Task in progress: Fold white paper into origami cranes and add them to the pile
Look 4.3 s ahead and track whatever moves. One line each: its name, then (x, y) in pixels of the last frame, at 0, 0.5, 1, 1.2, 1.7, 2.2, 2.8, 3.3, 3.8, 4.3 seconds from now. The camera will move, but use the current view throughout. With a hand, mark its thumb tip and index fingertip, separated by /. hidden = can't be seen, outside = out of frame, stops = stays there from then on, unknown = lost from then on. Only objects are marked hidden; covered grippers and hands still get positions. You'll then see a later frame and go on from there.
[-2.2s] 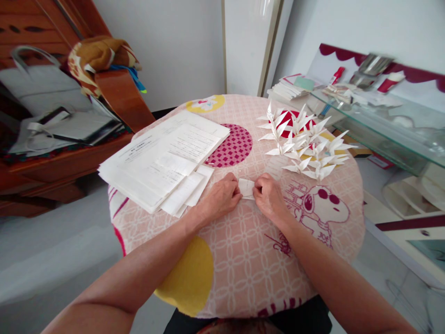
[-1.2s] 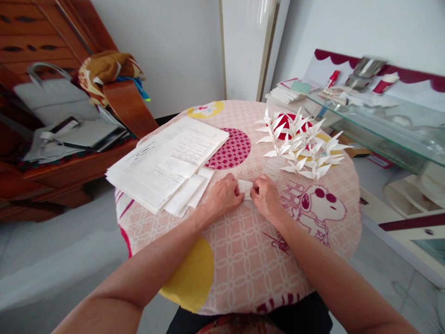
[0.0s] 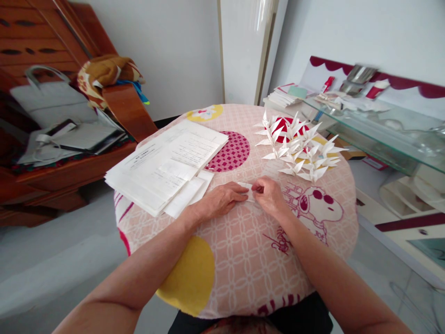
left hand: (238, 200)/(250, 204) (239, 199)/(252, 202) (244, 191)/(249, 184) (243, 187)/(240, 188) (247, 188)/(246, 183) (237, 193)/(243, 194) (246, 206)/(247, 204) (244, 201)/(243, 204) (240, 199)/(241, 202) (240, 197)/(239, 200)
right hand: (257, 194)/(252, 192) (260, 187)/(255, 185) (255, 188)/(254, 175) (251, 189)/(250, 171) (251, 191)/(246, 171) (251, 191)/(245, 191) (256, 203)/(249, 205) (251, 202)/(249, 207) (253, 196)/(252, 202) (253, 195)/(254, 200)

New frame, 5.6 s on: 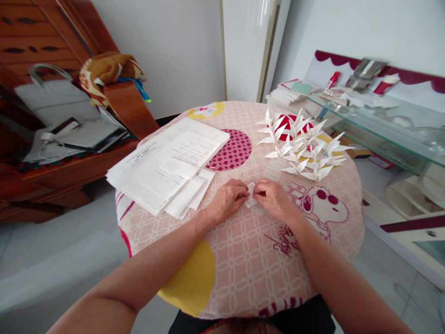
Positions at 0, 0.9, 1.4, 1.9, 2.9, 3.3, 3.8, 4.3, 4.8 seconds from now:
small folded white paper: (250, 195) (252, 194) (253, 194) (251, 193) (250, 193) (251, 189) (255, 187) (249, 196) (248, 193)
left hand: (246, 196)/(250, 199) (246, 197)/(249, 199) (245, 197)/(249, 199) (245, 197)/(249, 197) (251, 192)/(247, 189) (247, 186)/(240, 192) (248, 190)/(246, 192) unknown
right hand: (256, 195)/(255, 201) (264, 195)/(262, 199) (261, 196)/(262, 198) (254, 197)/(256, 196) (254, 195)/(258, 191) (258, 192)/(265, 198) (266, 189)/(258, 185) (265, 199)/(251, 201) (255, 202)/(251, 205)

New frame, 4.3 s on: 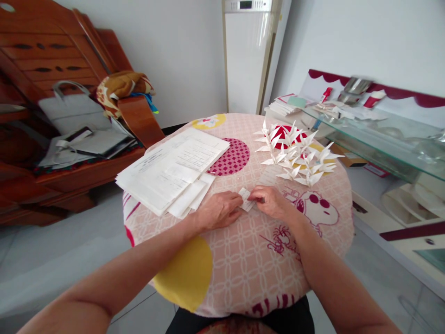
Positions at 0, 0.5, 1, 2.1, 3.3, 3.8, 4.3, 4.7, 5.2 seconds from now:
right hand: (261, 202)/(248, 204) (252, 206)/(248, 208) (250, 199)/(250, 206) (249, 200)/(250, 205) (256, 198)/(255, 202) (253, 200)/(254, 201) (260, 196)/(257, 197) (254, 200)/(253, 198) (254, 200)/(256, 201)

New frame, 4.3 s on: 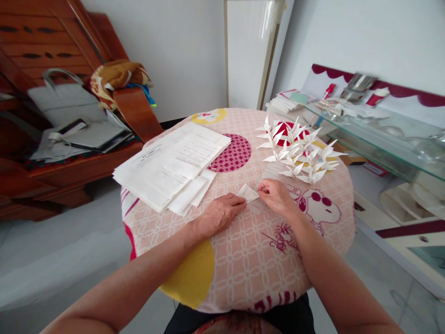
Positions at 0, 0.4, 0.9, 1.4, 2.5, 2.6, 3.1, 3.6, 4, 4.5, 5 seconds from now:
small folded white paper: (248, 194) (247, 193) (245, 195) (248, 180) (243, 200) (244, 201) (246, 198) stops
left hand: (241, 209)/(247, 207) (240, 208)/(247, 207) (242, 202)/(238, 195) (246, 182)/(240, 177) (239, 195)/(244, 190) (238, 196)/(242, 195) (243, 206)/(245, 207) (242, 198)/(241, 200) stops
right hand: (262, 193)/(259, 194) (256, 197)/(254, 195) (256, 197)/(258, 198) (249, 192)/(250, 191) (254, 198)/(244, 202) (255, 198)/(245, 202) (258, 201)/(247, 208) (259, 201)/(250, 209) (258, 202)/(251, 212) (261, 204)/(257, 214) (259, 204)/(258, 215)

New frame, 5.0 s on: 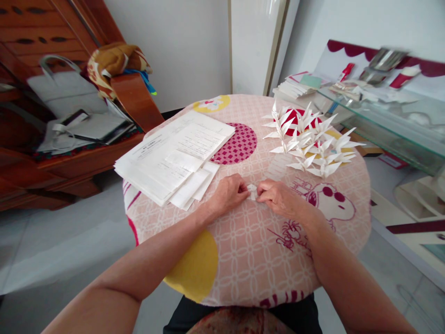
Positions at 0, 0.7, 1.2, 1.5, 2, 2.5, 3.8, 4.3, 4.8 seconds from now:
left hand: (245, 191)/(243, 195) (245, 191)/(244, 195) (234, 190)/(238, 192) (237, 194)/(240, 195) (238, 193)/(236, 197) (234, 193)/(236, 194) (232, 195)/(241, 189) (246, 194)/(245, 187) (248, 186)/(245, 190)
right hand: (265, 199)/(263, 210) (259, 200)/(258, 209) (260, 200)/(258, 213) (261, 200)/(258, 214) (262, 199)/(253, 209) (260, 200)/(254, 211) (260, 201)/(255, 210) (256, 197)/(254, 204) (255, 194)/(248, 184)

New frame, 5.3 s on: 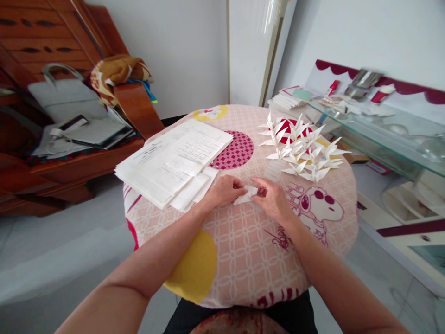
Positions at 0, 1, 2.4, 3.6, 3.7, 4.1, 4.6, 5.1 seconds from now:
small folded white paper: (247, 194) (249, 193) (241, 199) (241, 198) (243, 198) (246, 179) (247, 174) (248, 170)
left hand: (246, 191)/(241, 195) (244, 202)/(252, 200) (237, 193)/(245, 193) (244, 190)/(248, 191) (245, 191)/(247, 192) (247, 173)/(245, 174) (247, 173)/(248, 170) (248, 173)/(248, 169)
right hand: (254, 196)/(248, 180) (255, 196)/(248, 181) (240, 213)/(240, 194) (245, 210)/(240, 200) (250, 207)/(242, 199) (252, 177)/(247, 180) (249, 174)/(247, 182) (249, 175)/(245, 173)

